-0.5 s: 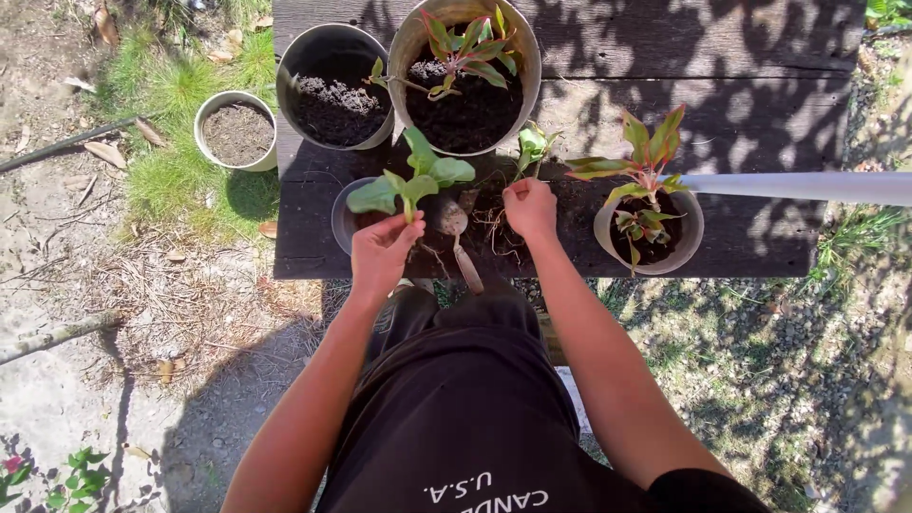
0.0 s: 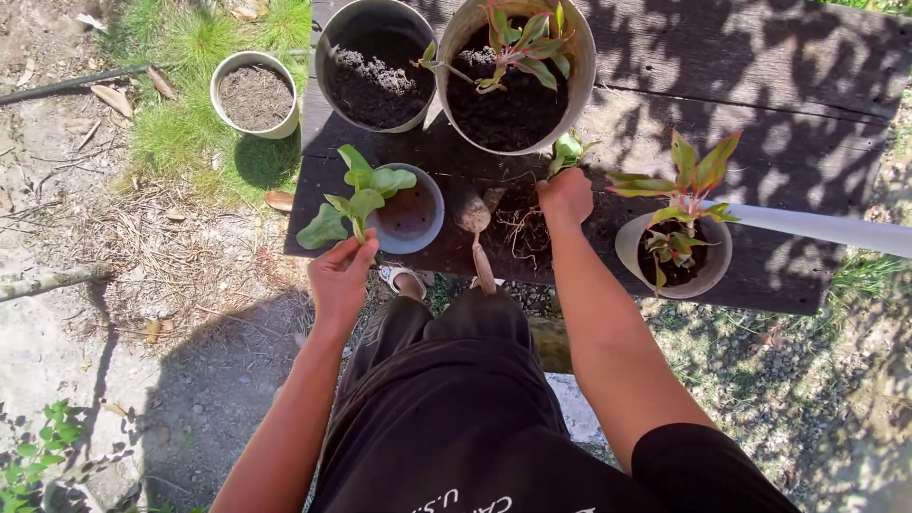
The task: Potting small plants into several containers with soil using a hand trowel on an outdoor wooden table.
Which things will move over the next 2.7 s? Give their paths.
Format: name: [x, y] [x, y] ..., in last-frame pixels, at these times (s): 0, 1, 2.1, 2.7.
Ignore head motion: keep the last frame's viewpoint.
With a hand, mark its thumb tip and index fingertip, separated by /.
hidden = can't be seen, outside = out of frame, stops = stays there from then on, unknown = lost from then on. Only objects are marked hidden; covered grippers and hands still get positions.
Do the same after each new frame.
large green leafy seedling: [356, 200] [385, 168] [303, 174] [344, 183]
small green seedling: [566, 152] [486, 169] hidden hidden
left hand: [374, 245]/[371, 231] [407, 215]/[403, 197] [317, 209]/[321, 207] [349, 212]/[348, 212]
right hand: [537, 185]/[555, 189] [476, 211]/[477, 204] [472, 275]/[490, 264] [473, 259]/[483, 264]

